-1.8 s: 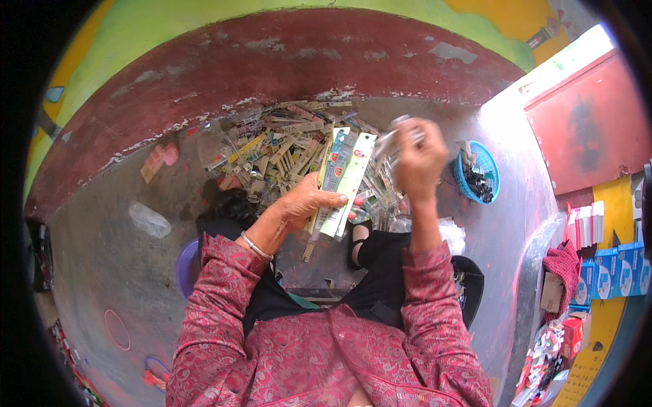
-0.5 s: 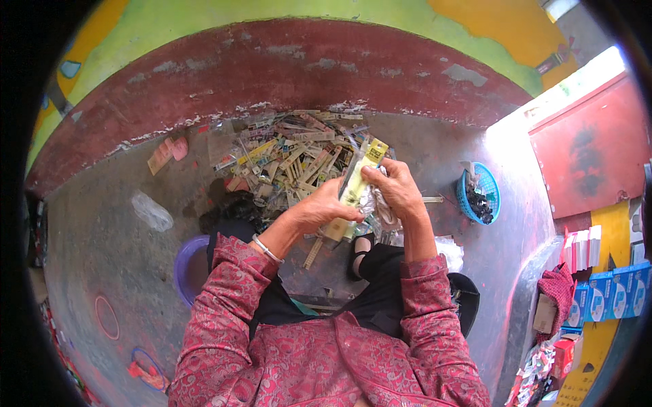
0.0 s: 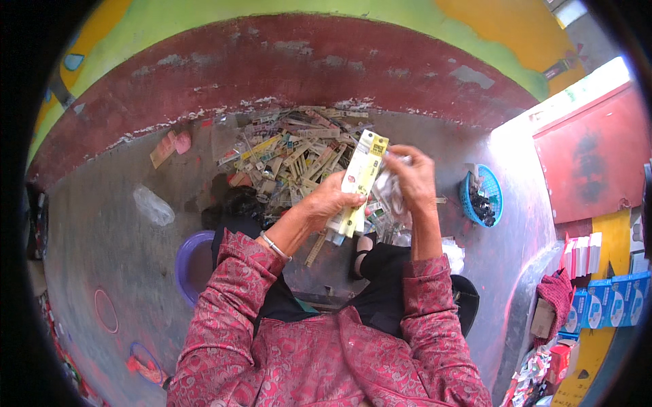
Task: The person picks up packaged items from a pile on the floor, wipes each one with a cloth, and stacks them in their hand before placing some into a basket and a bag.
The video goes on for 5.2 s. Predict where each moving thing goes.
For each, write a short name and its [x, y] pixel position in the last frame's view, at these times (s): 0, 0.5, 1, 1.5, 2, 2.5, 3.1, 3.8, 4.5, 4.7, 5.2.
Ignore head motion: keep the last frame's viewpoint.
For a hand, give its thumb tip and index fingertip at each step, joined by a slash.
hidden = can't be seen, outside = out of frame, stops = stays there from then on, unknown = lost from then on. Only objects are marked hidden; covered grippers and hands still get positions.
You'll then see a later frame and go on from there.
bunch of packaged pen refills: [359, 183] [370, 196] [356, 196] [366, 193] [353, 186] [355, 190] [354, 179] [345, 193] [353, 220] [361, 208] [372, 206]
white wiping cloth: [391, 185] [415, 148] [427, 156] [409, 152] [362, 198] [373, 201] [378, 194] [405, 171] [362, 179] [415, 163] [399, 164]
left hand: [366, 199]/[370, 184] [365, 214]/[369, 197] [362, 217]/[366, 198] [360, 213]/[365, 189] [363, 198]/[363, 165] [356, 204]/[363, 165] [360, 199]/[364, 173] [349, 210]/[352, 189] [360, 232]/[368, 204] [359, 226]/[365, 187] [348, 220]/[377, 187]
right hand: [392, 157]/[392, 152] [429, 130]/[430, 132] [444, 135]/[439, 141] [409, 135]/[414, 140] [356, 167]/[365, 170] [363, 167]/[366, 175] [375, 162]/[380, 165] [412, 149]/[411, 156] [368, 155]/[377, 156] [427, 137]/[427, 146] [407, 145]/[412, 153]

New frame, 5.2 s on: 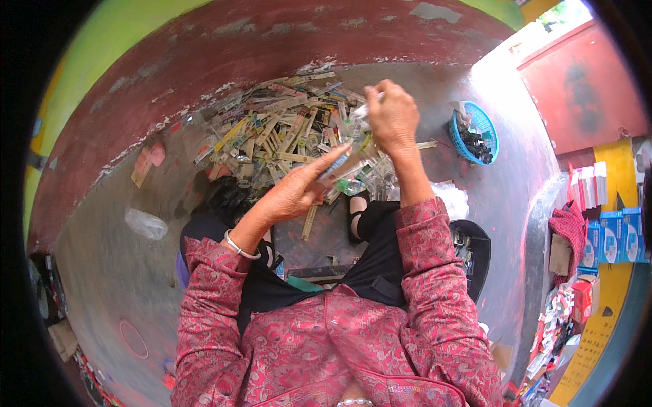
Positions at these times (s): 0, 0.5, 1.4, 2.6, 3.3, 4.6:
bunch of packaged pen refills: [342, 165] [325, 163] [326, 144] [315, 153] [278, 127] [298, 138]
white wiping cloth: [364, 113] [342, 134] [359, 163] [367, 108] [295, 155] [353, 198]
left hand: [320, 186]/[343, 143] [312, 181]/[334, 139] [332, 173]/[312, 124] [316, 175]/[312, 171] [273, 121]/[281, 122] [309, 141]/[331, 115]
right hand: [367, 90]/[377, 98] [349, 109]/[360, 110] [332, 123]/[329, 127] [384, 89]/[387, 94] [295, 150]/[305, 139] [319, 175]/[310, 178]

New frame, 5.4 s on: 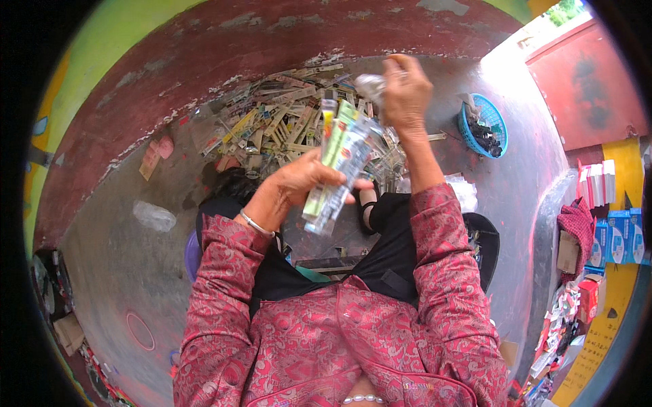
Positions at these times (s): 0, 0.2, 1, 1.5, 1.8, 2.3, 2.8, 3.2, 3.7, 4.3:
bunch of packaged pen refills: [339, 165] [335, 157] [337, 166] [304, 138] [297, 143] [284, 131] [297, 126] [317, 119] [312, 126] [310, 132]
white wiping cloth: [372, 89] [368, 95] [387, 100] [301, 124] [296, 138] [323, 186] [339, 193] [352, 185] [359, 184] [384, 167]
left hand: [346, 181]/[362, 150] [346, 165]/[355, 139] [336, 185]/[353, 146] [301, 117]/[317, 111] [304, 111]/[324, 115] [264, 102]/[275, 101] [291, 102]/[311, 94] [324, 124]/[335, 110] [310, 120]/[336, 107] [313, 118]/[325, 118]
right hand: [387, 64]/[390, 61] [383, 71]/[385, 70] [389, 76]/[393, 73] [310, 127]/[317, 118] [301, 144]/[304, 139] [336, 175]/[337, 170] [313, 182]/[319, 185] [336, 168]/[351, 167] [333, 152]/[339, 173] [361, 127]/[373, 152]

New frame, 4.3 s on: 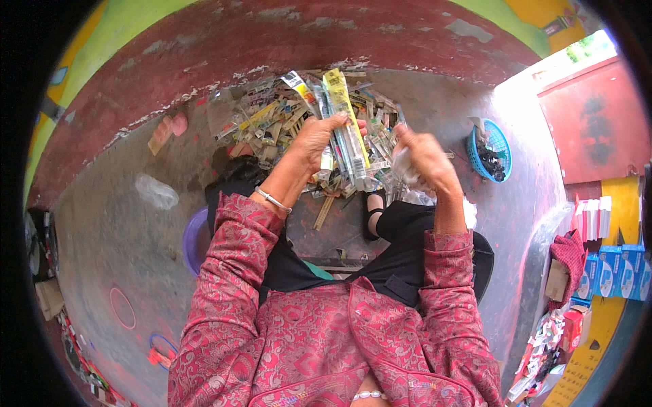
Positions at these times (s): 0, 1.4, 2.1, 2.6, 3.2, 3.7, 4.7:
bunch of packaged pen refills: [340, 128] [358, 162] [330, 134] [351, 131] [372, 141] [351, 132] [311, 122]
white wiping cloth: [406, 171] [411, 110] [413, 129] [389, 191] [384, 200] [360, 200] [319, 195]
left hand: [346, 115]/[356, 117] [368, 171]/[377, 156] [348, 136]/[351, 126] [363, 132]/[371, 131] [380, 134]/[386, 144] [348, 128]/[338, 112] [323, 115]/[327, 109]
right hand: [392, 131]/[396, 156] [413, 101]/[417, 97] [414, 103]/[407, 117] [361, 152]/[357, 148] [359, 166]/[357, 152] [338, 169]/[342, 166] [322, 172]/[326, 166]

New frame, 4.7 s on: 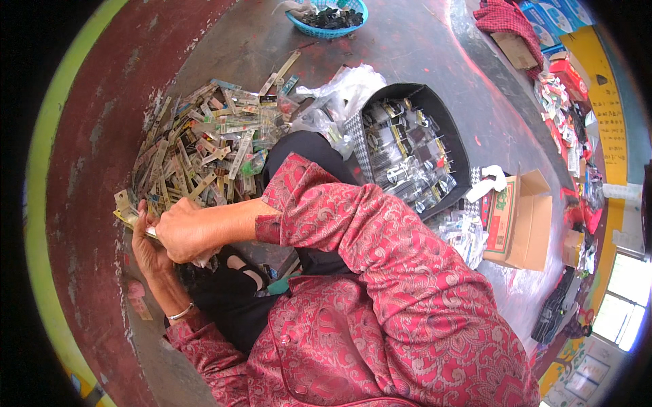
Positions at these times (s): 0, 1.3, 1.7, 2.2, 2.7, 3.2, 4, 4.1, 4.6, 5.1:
white wiping cloth: [202, 260] [204, 240] [202, 196] [216, 210] [215, 214] [210, 208] [206, 207] [203, 202] [211, 214] [215, 213]
left hand: [142, 212]/[143, 201] [123, 218]/[128, 213] [128, 215]/[134, 205] [125, 217]/[133, 195] [133, 210]/[142, 192] [142, 210]/[141, 198] [143, 213]/[143, 198] [139, 221]/[140, 197] [127, 233]/[127, 196] [126, 236]/[126, 200]
right hand: [181, 249]/[182, 237] [162, 232]/[172, 224] [151, 187]/[171, 175] [171, 220]/[180, 212] [171, 216]/[184, 201] [168, 210]/[181, 212] [167, 208]/[178, 209] [164, 202]/[175, 205] [169, 219]/[182, 221] [172, 224]/[189, 221]

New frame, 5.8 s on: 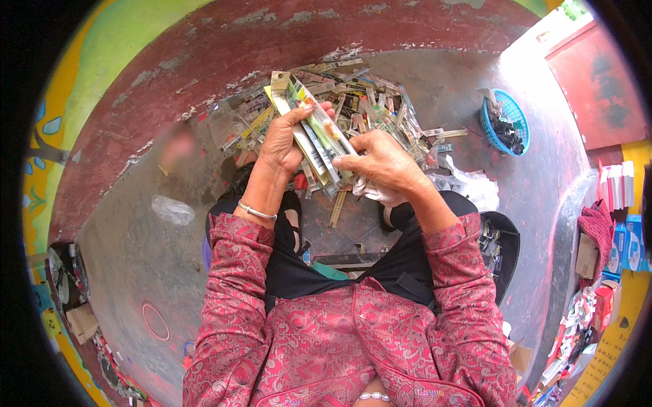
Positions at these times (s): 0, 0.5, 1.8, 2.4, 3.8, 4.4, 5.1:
bunch of packaged pen refills: [312, 132] [310, 133] [319, 130] [312, 128] [321, 151] [311, 134] [319, 134]
white wiping cloth: [375, 191] [380, 188] [374, 198] [383, 181] [319, 133] [377, 179] [383, 193]
left hand: [309, 106]/[320, 101] [299, 107]/[327, 92] [317, 117]/[333, 96] [313, 119]/[325, 98] [317, 116]/[324, 113] [305, 102]/[318, 103] [316, 103]/[337, 101]
right hand: [341, 162]/[352, 166] [345, 152]/[351, 168] [329, 171]/[329, 175] [353, 140]/[355, 166] [322, 126]/[325, 111] [348, 144]/[359, 152] [347, 168]/[354, 173]

